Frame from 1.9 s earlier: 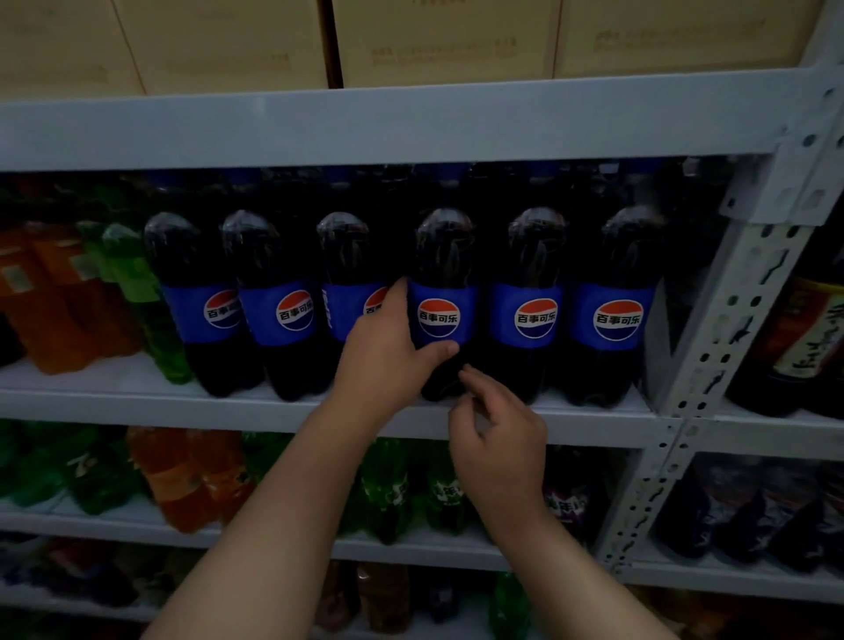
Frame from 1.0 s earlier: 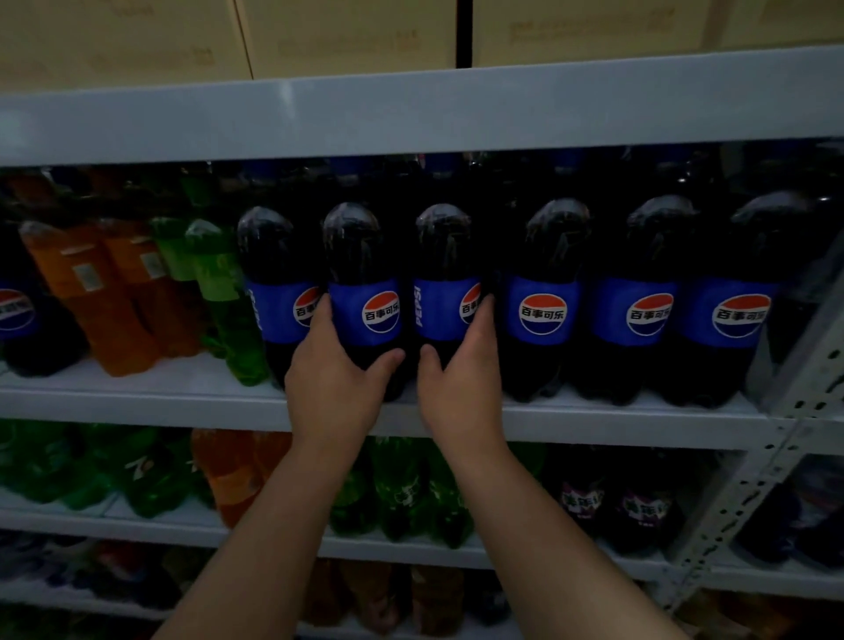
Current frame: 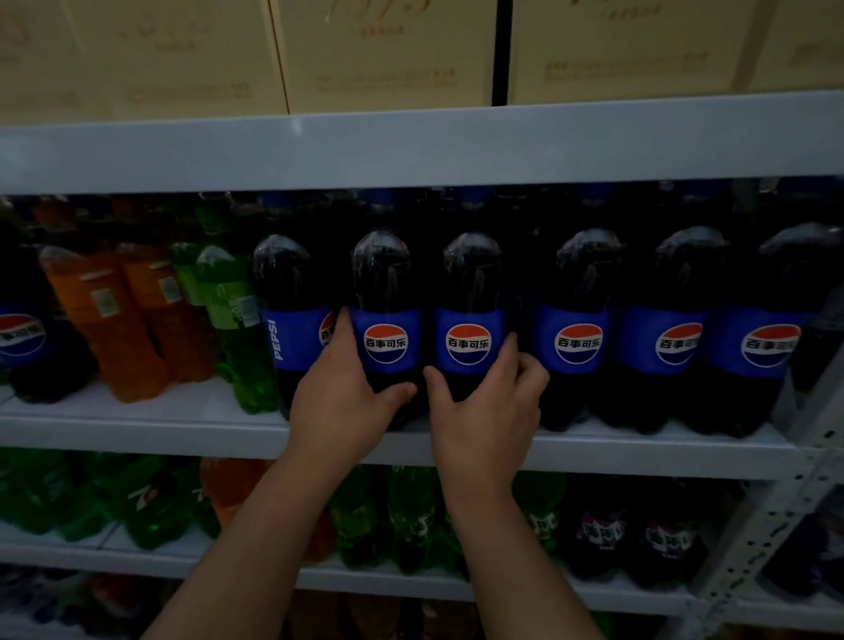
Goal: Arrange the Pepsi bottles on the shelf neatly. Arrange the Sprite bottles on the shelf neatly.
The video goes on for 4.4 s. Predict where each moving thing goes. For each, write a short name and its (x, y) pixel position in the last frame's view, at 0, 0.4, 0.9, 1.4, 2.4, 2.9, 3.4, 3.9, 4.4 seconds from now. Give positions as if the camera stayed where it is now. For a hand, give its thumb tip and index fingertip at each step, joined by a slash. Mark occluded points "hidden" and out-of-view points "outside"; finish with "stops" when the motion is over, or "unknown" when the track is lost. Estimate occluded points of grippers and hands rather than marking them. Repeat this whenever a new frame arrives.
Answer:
large Pepsi bottle: (293, 321) (293, 321) (293, 321) (293, 321) (324, 321) (316, 320) stops
large Pepsi bottle: (385, 321) (390, 323) (402, 321) stops
large Pepsi bottle: (470, 322) (474, 321) (485, 321) stops
green Mirinda bottle: (237, 321) (237, 321) (237, 321) (237, 321) (237, 321) (241, 315) (239, 313) (219, 313) (227, 310)
left hand: (416, 384)/(357, 298) (412, 384)/(342, 280) (436, 373)/(358, 287) (330, 366)/(271, 339) (334, 379)/(310, 325) (267, 356)/(213, 318) (226, 366)/(238, 324) (212, 344)/(228, 310) (227, 341)/(235, 310)
right hand: (426, 363)/(516, 326) (437, 366)/(516, 329) (449, 367)/(524, 340) (437, 394)/(456, 362) (320, 411)/(335, 378) (266, 403)/(266, 387) (231, 373)/(259, 328) (201, 375)/(237, 332) (220, 378)/(261, 330)

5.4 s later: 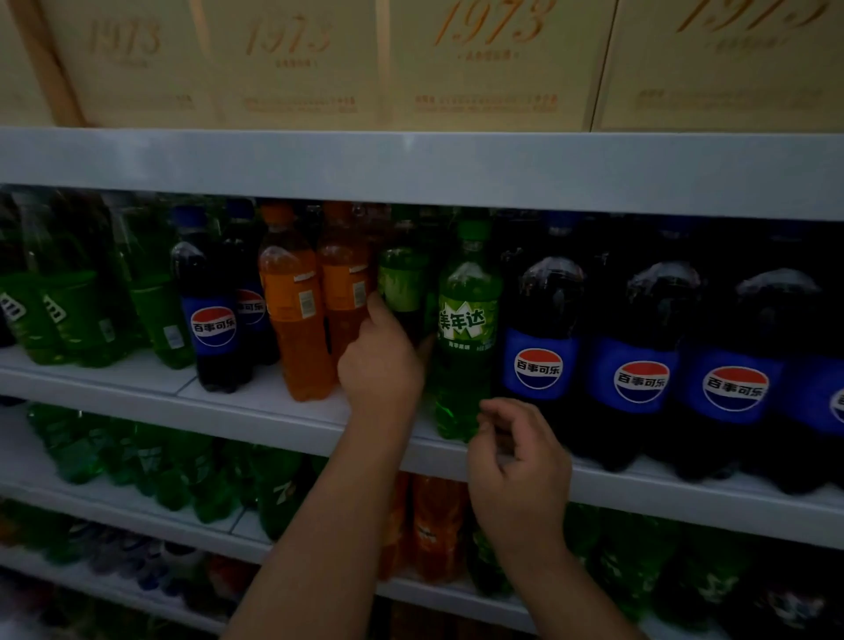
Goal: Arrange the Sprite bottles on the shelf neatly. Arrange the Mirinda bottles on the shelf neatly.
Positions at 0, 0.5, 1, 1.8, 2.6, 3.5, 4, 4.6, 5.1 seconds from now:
green Mirinda bottle: (402, 293) (400, 318) stops
orange Mirinda bottle: (346, 293) (346, 293) (346, 293) (346, 293) (346, 293) (340, 311) (326, 309) stops
left hand: (427, 332)/(372, 294) (404, 362)/(395, 305) (417, 373)/(398, 325) (414, 386)/(394, 331) (304, 356)/(269, 321) (294, 346)/(278, 297) (269, 358)/(272, 301) (287, 360)/(262, 319) (281, 361)/(269, 312)
right hand: (485, 422)/(477, 399) (489, 421)/(480, 401) (486, 426)/(476, 408) (471, 422)/(464, 405) (366, 410)/(359, 395) (295, 348)/(339, 319) (297, 350)/(323, 314) (296, 346)/(358, 317) (287, 345)/(357, 316)

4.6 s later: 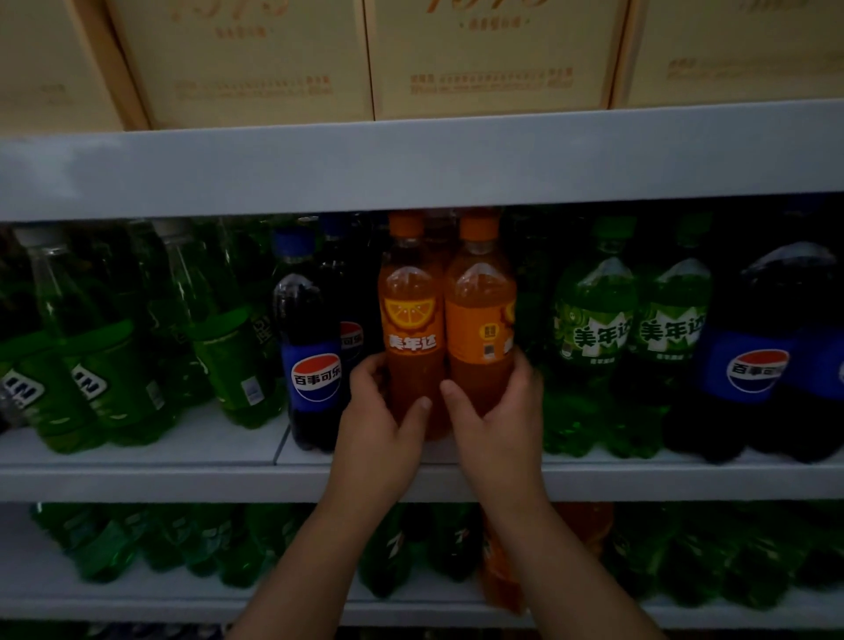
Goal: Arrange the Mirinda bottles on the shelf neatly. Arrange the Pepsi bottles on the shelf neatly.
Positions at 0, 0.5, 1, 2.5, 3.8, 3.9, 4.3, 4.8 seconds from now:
orange Mirinda bottle: (413, 330) (408, 333) (433, 337) (440, 338) (442, 346) stops
orange Mirinda bottle: (480, 330) (482, 332) (507, 338) (515, 339) stops
small Pepsi bottle: (311, 354) (311, 354) (311, 354) (311, 354) (266, 360) (273, 359) (296, 356) (300, 354)
small Pepsi bottle: (348, 323) (348, 323) (348, 323) (348, 323) (365, 343) (363, 349) (375, 360) (372, 359)
left hand: (425, 398)/(391, 355) (417, 400)/(386, 344) (434, 408)/(408, 350) (473, 413)/(429, 341) (285, 412)/(255, 357) (292, 410)/(265, 353) (315, 403)/(290, 348) (317, 401)/(294, 348)
right hand: (442, 381)/(500, 335) (439, 383)/(509, 336) (462, 393)/(540, 351) (524, 439)/(535, 414) (327, 387)/(365, 343) (322, 397)/(368, 346) (331, 410)/(401, 357) (347, 421)/(393, 375)

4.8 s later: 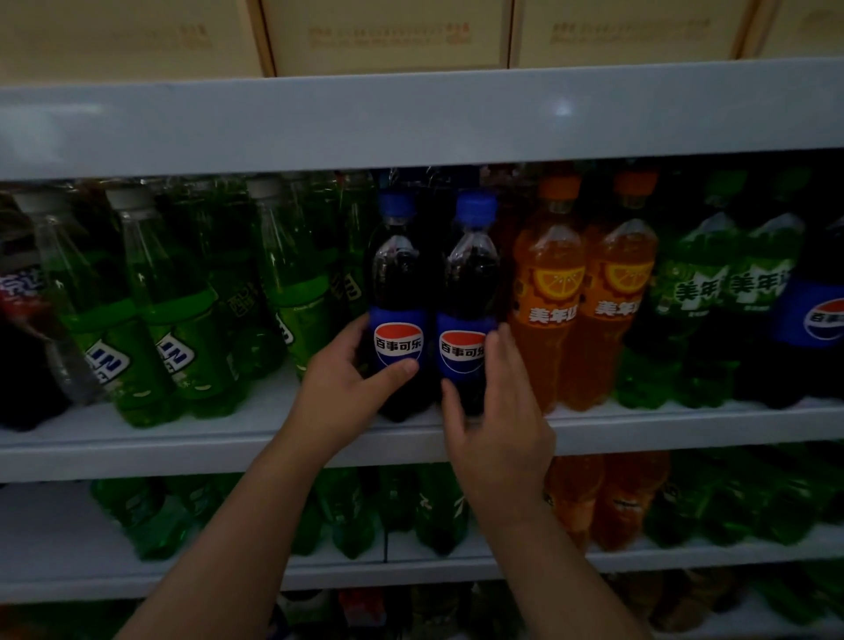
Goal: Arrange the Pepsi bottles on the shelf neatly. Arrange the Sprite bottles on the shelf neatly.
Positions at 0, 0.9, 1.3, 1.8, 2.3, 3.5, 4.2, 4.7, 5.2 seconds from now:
small Pepsi bottle: (468, 319) (476, 298) (476, 298) (477, 300) (469, 310) stops
left hand: (414, 363)/(394, 310) (431, 362)/(414, 303) (427, 358)/(406, 303) (349, 254)/(443, 260) (425, 332)/(436, 302) (426, 390)/(398, 332) (347, 385)/(320, 348) (205, 366)/(143, 327) (218, 385)/(146, 330)
right hand: (448, 380)/(498, 332) (513, 392)/(566, 351) (490, 403)/(494, 384) (440, 405)/(475, 345) (445, 381)/(488, 329) (439, 388)/(495, 351) (385, 425)/(389, 408) (257, 342)/(332, 278) (275, 362)/(272, 322)

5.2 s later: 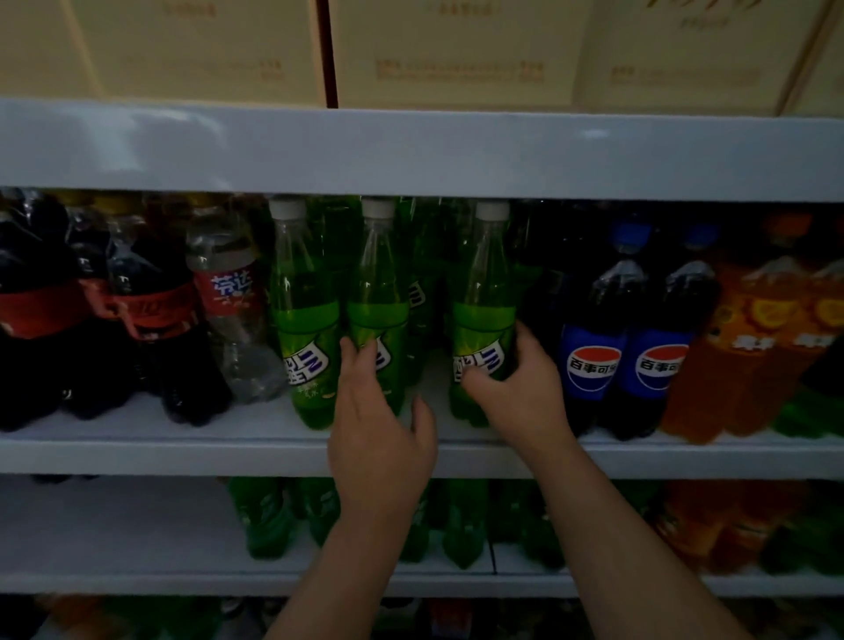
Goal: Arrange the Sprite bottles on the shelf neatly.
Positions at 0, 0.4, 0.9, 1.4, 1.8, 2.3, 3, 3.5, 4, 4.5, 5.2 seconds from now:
white-capped green soda bottle: (483, 321) (480, 319) (489, 322) (491, 321) (507, 320) (507, 316) (518, 324) (516, 331) stops
white-capped green soda bottle: (378, 317) (379, 318) (420, 321) (429, 320) (447, 322) stops
white-capped green soda bottle: (305, 321) (305, 321) (305, 321) (305, 321) (305, 321) (305, 321) (305, 321) (285, 316) (274, 327) (268, 329) (292, 326)
white-capped green soda bottle: hidden hidden hidden hidden hidden hidden hidden (370, 327) (368, 330) (340, 335) (359, 328)
left hand: (414, 393)/(364, 336) (416, 378)/(349, 322) (452, 378)/(377, 307) (447, 386)/(423, 324) (478, 392)/(432, 324) (476, 405)/(425, 319) (474, 403)/(438, 321) (336, 378)/(269, 343) (307, 410)/(262, 351) (301, 414)/(262, 354) (320, 409)/(297, 346)
right hand: (464, 372)/(476, 335) (437, 376)/(482, 327) (461, 387)/(503, 327) (464, 396)/(513, 341) (489, 409)/(540, 353) (485, 395)/(543, 329) (467, 422)/(508, 364) (344, 360)/(340, 339) (336, 369)/(348, 350) (312, 382)/(368, 353) (331, 391)/(392, 332)

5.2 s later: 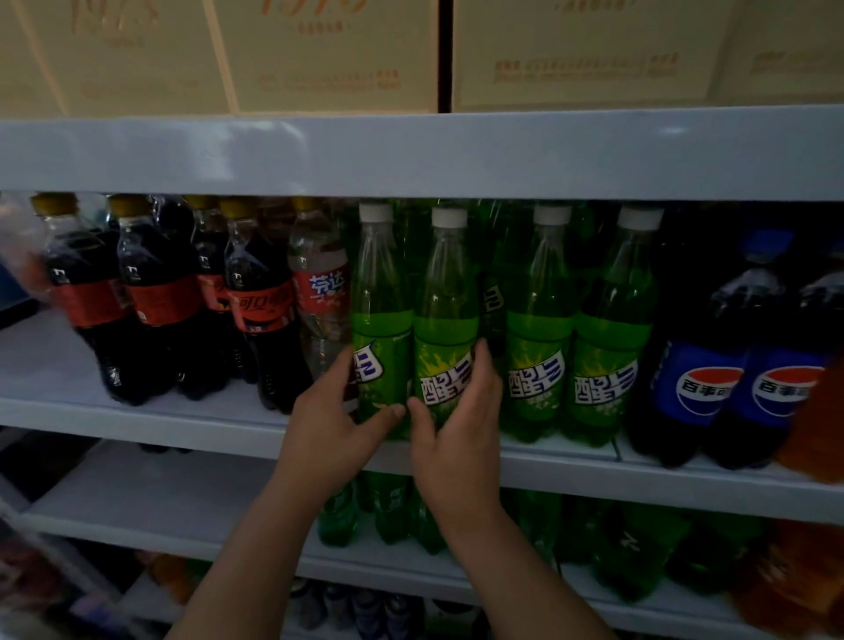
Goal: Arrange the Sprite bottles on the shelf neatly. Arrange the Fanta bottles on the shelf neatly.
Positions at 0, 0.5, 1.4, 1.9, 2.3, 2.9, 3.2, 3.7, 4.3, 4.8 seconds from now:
white-capped green soda bottle: (381, 325) (391, 327) (410, 324) stops
white-capped green soda bottle: (446, 330) (458, 328) (472, 328) stops
clear Fanta bottle: (320, 293) (320, 293) (320, 293) (320, 293) (326, 290) (316, 309) (321, 310) (314, 298) (334, 312) (351, 315)
yellow-capped Coca-Cola bottle: (262, 307) (262, 307) (262, 307) (262, 307) (262, 308) (271, 308) (268, 312) (272, 310) (271, 310) (283, 312)
left hand: (405, 407)/(386, 345) (426, 421)/(370, 341) (424, 413)/(396, 340) (416, 408)/(386, 339) (299, 343)/(229, 305) (279, 355)/(262, 309) (284, 356)/(254, 305) (281, 364)/(255, 305) (275, 377)/(252, 308) (292, 379)/(266, 312)
right hand: (415, 391)/(479, 336) (425, 400)/(494, 339) (491, 456)/(502, 420) (424, 452)/(425, 420) (311, 337)/(358, 286) (294, 349)/(351, 302) (291, 340)/(358, 299) (301, 330)/(344, 273) (299, 367)/(349, 332) (311, 380)/(371, 356)

